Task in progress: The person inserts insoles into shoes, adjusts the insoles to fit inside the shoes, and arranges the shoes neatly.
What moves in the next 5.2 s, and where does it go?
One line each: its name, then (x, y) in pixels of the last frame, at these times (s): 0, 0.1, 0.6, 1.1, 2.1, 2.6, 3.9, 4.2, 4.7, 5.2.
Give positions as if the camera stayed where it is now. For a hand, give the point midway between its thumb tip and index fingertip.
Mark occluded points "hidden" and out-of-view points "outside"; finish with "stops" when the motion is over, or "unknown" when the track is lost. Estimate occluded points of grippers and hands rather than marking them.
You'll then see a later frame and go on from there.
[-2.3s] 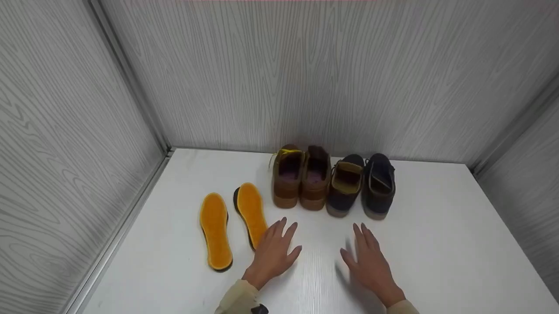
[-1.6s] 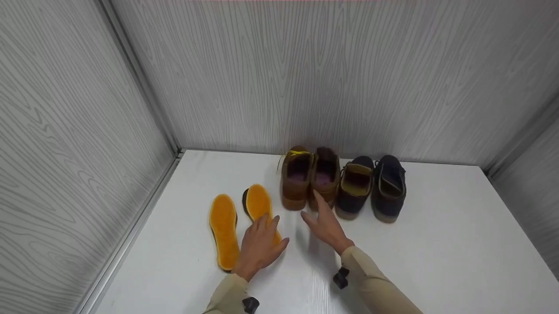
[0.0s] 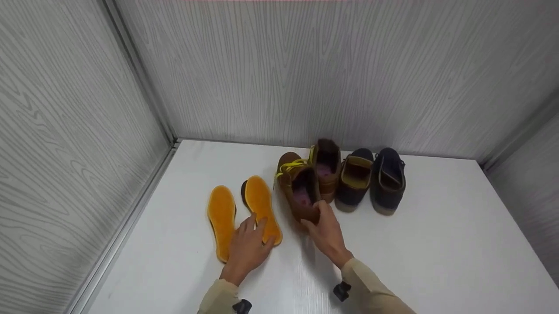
brown shoe with yellow laces: (299, 188) (302, 196) (309, 226) (310, 228) (310, 229) (311, 230) (304, 228) stops
orange insole: (223, 222) (223, 222) (223, 222) (223, 222) (227, 222) (223, 224) (283, 259) (290, 253) (306, 249) (314, 252)
left hand: (268, 224) (269, 222) (272, 223) (266, 220) (223, 214) (218, 217) (284, 254) (286, 247) (301, 239) (313, 230)
right hand: (304, 211) (308, 219) (315, 249) (328, 222) (323, 218) (325, 220) (316, 220) stops

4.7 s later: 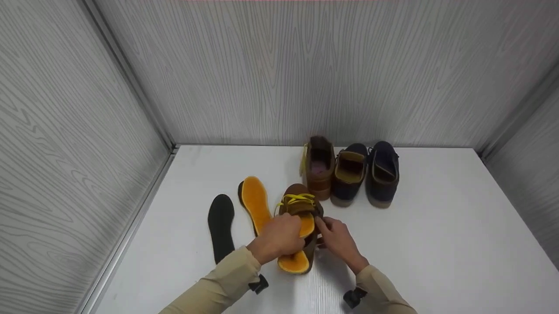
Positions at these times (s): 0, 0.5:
left hand: (294, 235) (307, 226)

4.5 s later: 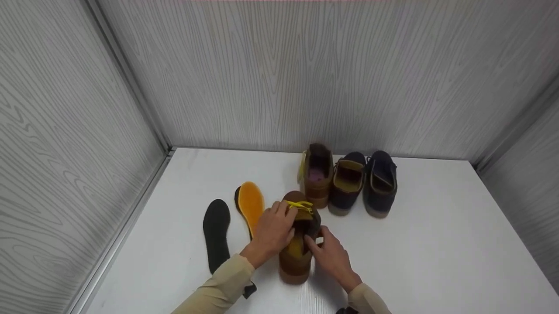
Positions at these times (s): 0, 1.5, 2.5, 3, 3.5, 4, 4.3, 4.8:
brown shoe with yellow laces: (298, 237) (296, 235) (290, 199) (284, 172) stops
orange insole: (297, 247) (296, 243) (290, 210) (283, 178) stops
left hand: (291, 213) (276, 217) (286, 215) (280, 182) (277, 176) (298, 183) (307, 184) (307, 182)
right hand: (304, 229) (309, 220) (292, 212) (282, 180) (282, 178) (311, 183) (318, 185) (314, 184)

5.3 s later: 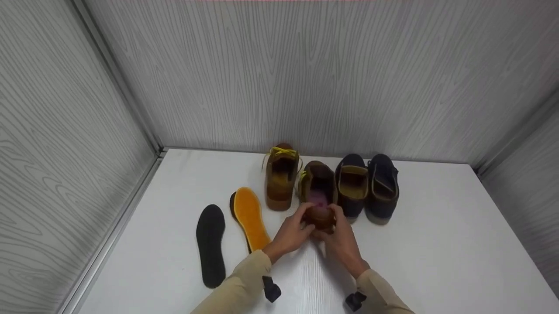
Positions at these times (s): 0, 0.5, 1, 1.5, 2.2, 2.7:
brown shoe with yellow laces: (319, 197) (324, 237) (321, 249) stops
orange insole: (252, 221) (252, 221) (252, 221) (253, 225) (241, 228) (260, 244)
left hand: (311, 211) (318, 261) (296, 258) (251, 210) (239, 218) (261, 234)
right hand: (317, 214) (323, 264) (333, 269) (339, 237) (333, 239) (333, 240)

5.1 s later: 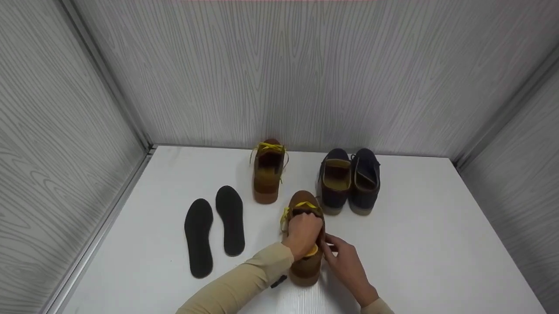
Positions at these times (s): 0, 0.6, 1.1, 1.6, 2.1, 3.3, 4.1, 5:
left hand: (309, 225) (308, 227) (308, 234) (308, 248) (311, 248) (306, 246) (307, 246) (297, 211)
right hand: (316, 233) (316, 233) (317, 233) (317, 234) (317, 234) (318, 234) (318, 232) (310, 214)

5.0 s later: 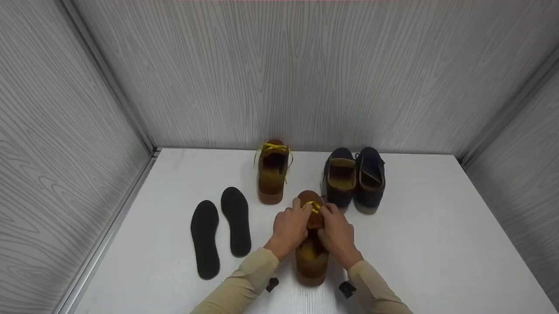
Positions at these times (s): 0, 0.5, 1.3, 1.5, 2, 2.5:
brown shoe with yellow laces: (311, 237) (311, 237) (310, 236) (311, 234) (309, 209) (303, 179)
orange insole: (310, 249) (310, 249) (310, 248) (310, 247) (309, 221) (303, 186)
left hand: (302, 211) (303, 217) (294, 251) (301, 250) (301, 225) (294, 188)
right hand: (316, 214) (314, 213) (321, 251) (314, 251) (310, 225) (304, 191)

